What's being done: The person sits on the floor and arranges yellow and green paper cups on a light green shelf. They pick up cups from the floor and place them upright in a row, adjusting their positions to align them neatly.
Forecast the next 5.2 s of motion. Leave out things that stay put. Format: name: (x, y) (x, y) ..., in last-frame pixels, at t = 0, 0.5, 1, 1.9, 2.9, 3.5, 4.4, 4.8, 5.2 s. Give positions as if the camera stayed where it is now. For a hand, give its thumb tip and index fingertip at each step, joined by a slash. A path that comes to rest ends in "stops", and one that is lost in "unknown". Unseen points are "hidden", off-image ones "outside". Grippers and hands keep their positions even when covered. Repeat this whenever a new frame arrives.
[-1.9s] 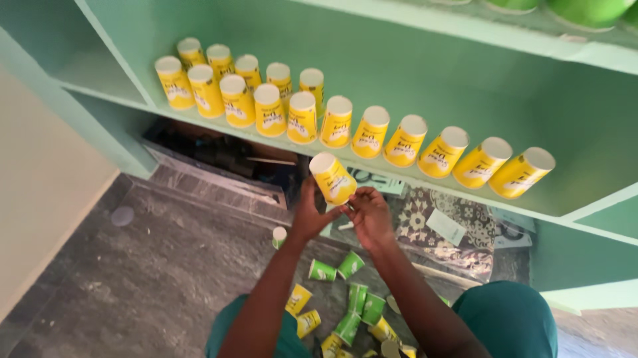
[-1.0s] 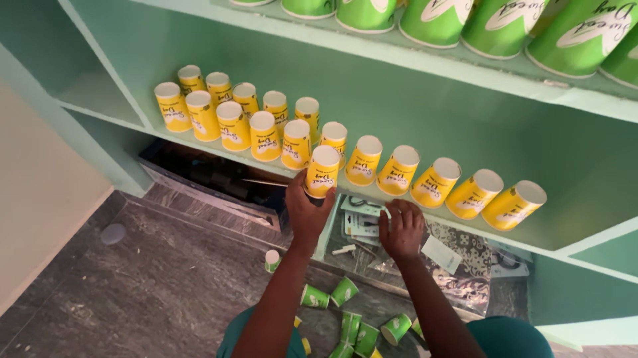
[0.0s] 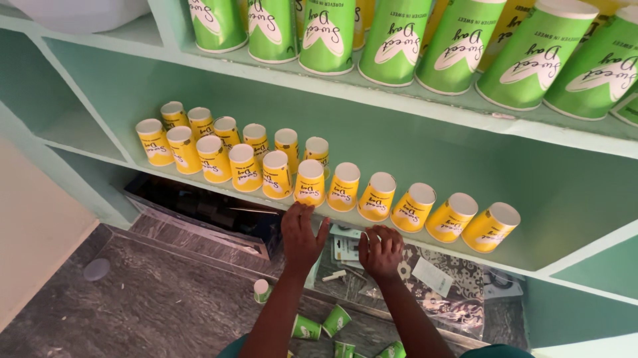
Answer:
yellow paper cup: (280, 357) (280, 357) (280, 357) (280, 357) (280, 357) (286, 325) (356, 247) (360, 236) (336, 212)
left hand: (327, 219)/(310, 206) (328, 223)/(311, 209) (326, 238)/(312, 213) (304, 286)/(302, 285) (306, 296)/(304, 297) (298, 290)/(294, 289) (360, 275)/(335, 230) (358, 257)/(336, 223) (347, 231)/(315, 211)
right hand: (364, 232)/(368, 229) (363, 235)/(369, 229) (364, 239)/(369, 228) (349, 328)/(348, 324) (269, 351)/(267, 334) (289, 326)/(289, 326) (371, 259)/(367, 248) (375, 248)/(371, 241) (401, 250)/(415, 240)

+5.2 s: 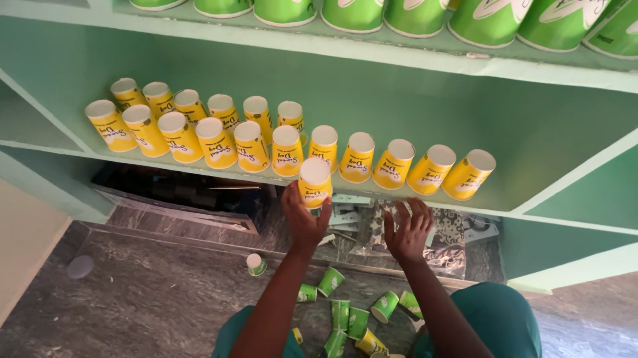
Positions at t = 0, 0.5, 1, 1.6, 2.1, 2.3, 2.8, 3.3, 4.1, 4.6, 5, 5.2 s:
yellow paper cup: (315, 183) (317, 171) (316, 171) (319, 168) (320, 160) (320, 160) (323, 158) stops
yellow paper cup: (372, 344) (372, 344) (372, 344) (372, 344) (372, 344) (372, 344) (372, 344) (372, 344) (372, 344) (357, 344) (358, 329) (349, 300)
yellow paper cup: (323, 146) (324, 137) (324, 136) (326, 133) (325, 126) stops
left hand: (329, 201)/(293, 184) (326, 191)/(294, 173) (326, 191)/(296, 174) (340, 205)/(325, 186) (342, 204)/(329, 183) (342, 204)/(328, 184) (339, 209)/(329, 186) (338, 214)/(328, 189) (310, 259)/(311, 257) (312, 265)/(309, 267) (317, 267)/(311, 266) (322, 270)/(315, 265)
right hand: (386, 213)/(399, 202) (390, 209)/(399, 201) (391, 208)/(400, 200) (391, 210)/(400, 201) (391, 210)/(400, 202) (392, 210)/(400, 202) (393, 209)/(402, 203) (394, 209)/(402, 201) (350, 303)/(349, 292) (362, 342)/(358, 337) (361, 321)/(361, 316) (358, 294)/(360, 294)

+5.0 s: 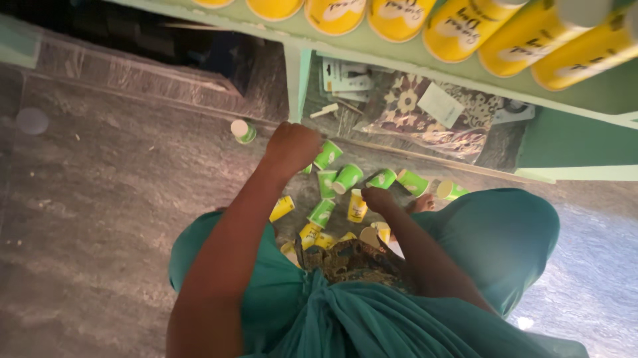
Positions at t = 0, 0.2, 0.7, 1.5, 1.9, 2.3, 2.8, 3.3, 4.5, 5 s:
yellow paper cup: (357, 206) (350, 180) (378, 120) (368, 72) (361, 37) (362, 32) (357, 13) (358, 12) (348, 3) (348, 3)
yellow paper cup: (401, 18) (401, 18) (401, 18) (401, 18) outside outside outside outside outside outside
left hand: (319, 151)/(312, 150) (325, 154)/(316, 149) (379, 161)/(382, 90) (401, 103)/(362, 58) (409, 69)/(365, 31) (405, 63)/(378, 35) (414, 81)/(409, 45) (415, 84)/(413, 49) (393, 96)/(402, 60) (359, 128)/(369, 111)
right hand: (360, 198)/(360, 194) (360, 174)/(362, 174) (404, 134)/(396, 136) (430, 120)/(426, 118) (474, 112)/(478, 111) (474, 110)/(479, 108) (471, 109)/(478, 105) (468, 112)/(478, 104) (446, 113)/(466, 88) (409, 126)/(417, 106)

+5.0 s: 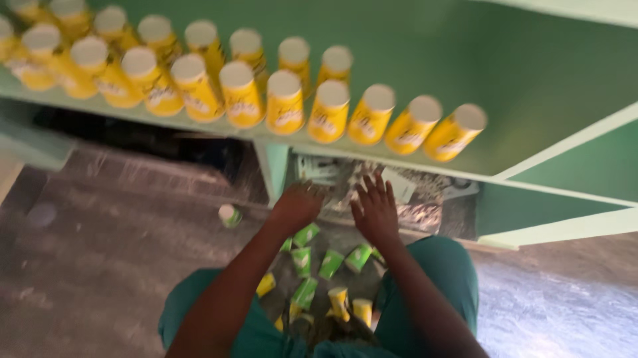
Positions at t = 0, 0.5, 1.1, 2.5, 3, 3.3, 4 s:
yellow paper cup: (265, 284) (265, 284) hidden (317, 203) (345, 178) (361, 156) (368, 132)
yellow paper cup: (371, 114) (371, 114) (371, 114) (371, 114) (371, 114) (371, 114) (388, 88)
left hand: (315, 204)/(323, 190) (290, 217)/(288, 204) (285, 218)/(285, 217) (300, 231)/(296, 187) (349, 204)/(329, 163) (368, 182)/(337, 149) (380, 158)/(350, 143)
right hand: (353, 202)/(358, 186) (323, 236)/(322, 232) (274, 277)/(271, 268) (342, 200)/(342, 205) (370, 186)/(366, 192) (398, 172)/(386, 181) (418, 172)/(407, 177)

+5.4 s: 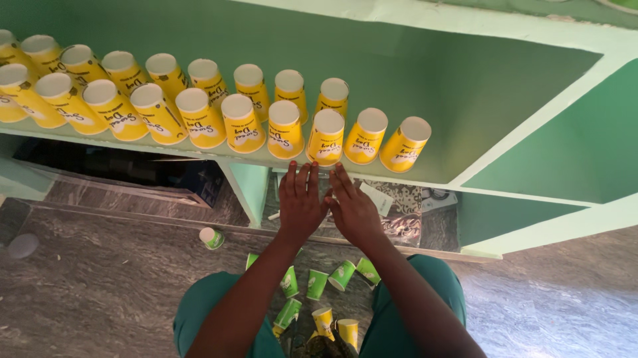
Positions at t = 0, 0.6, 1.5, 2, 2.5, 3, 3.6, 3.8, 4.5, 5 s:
yellow paper cup: (323, 321) (323, 321) (323, 321) (323, 321) (312, 321) (299, 261) (339, 199) (337, 189) (377, 188) (372, 165)
left hand: (329, 191)/(314, 165) (322, 189)/(319, 166) (296, 233)/(298, 222) (298, 240)/(298, 235) (287, 245)/(287, 243) (286, 232)/(286, 227) (331, 236)/(318, 179) (338, 217)/(321, 170) (336, 204)/(332, 172) (337, 198)/(333, 172)
right hand: (328, 201)/(332, 173) (323, 205)/(326, 172) (317, 248)/(318, 224) (300, 286)/(305, 279) (304, 314)/(305, 313) (302, 246)/(297, 244) (348, 204)/(345, 195) (350, 215)/(352, 205) (361, 211)/(399, 188) (355, 185)/(389, 176)

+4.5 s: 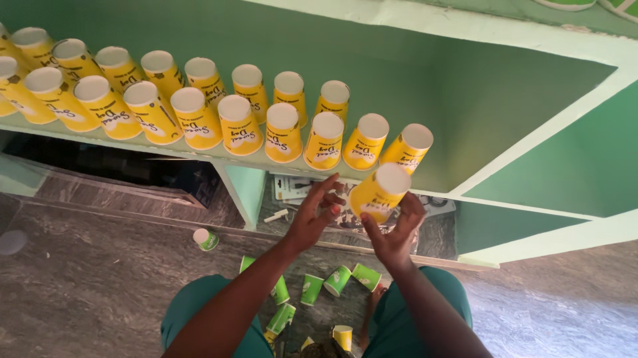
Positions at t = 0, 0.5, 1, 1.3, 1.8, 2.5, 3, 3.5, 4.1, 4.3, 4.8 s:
yellow paper cup: (379, 193) (376, 170) (368, 155) (368, 151) (368, 150) (363, 145) stops
yellow paper cup: (342, 337) (342, 337) (342, 337) (342, 337) (342, 337) (342, 337) (343, 334) (335, 323) (332, 226) (338, 208) (372, 205)
yellow paper cup: (365, 141) (371, 131) (375, 113) (376, 110) (374, 109) hidden hidden hidden (370, 104) stops
left hand: (339, 208)/(335, 176) (339, 202)/(336, 176) (338, 206)/(337, 182) (341, 208)/(340, 185) (348, 215)/(344, 190) (322, 256)/(319, 243) (309, 281)/(306, 274) (298, 306)/(298, 291) (321, 244)/(318, 212) (329, 226)/(324, 199) (347, 218)/(351, 192)
right hand: (364, 216)/(403, 194) (358, 190)/(393, 182) (348, 189)/(376, 177) (349, 190)/(373, 176) (344, 197)/(358, 175) (333, 237)/(337, 230) (330, 321)/(335, 318) (328, 309)/(331, 308) (337, 216)/(327, 218) (354, 212)/(347, 210) (366, 228)/(389, 192)

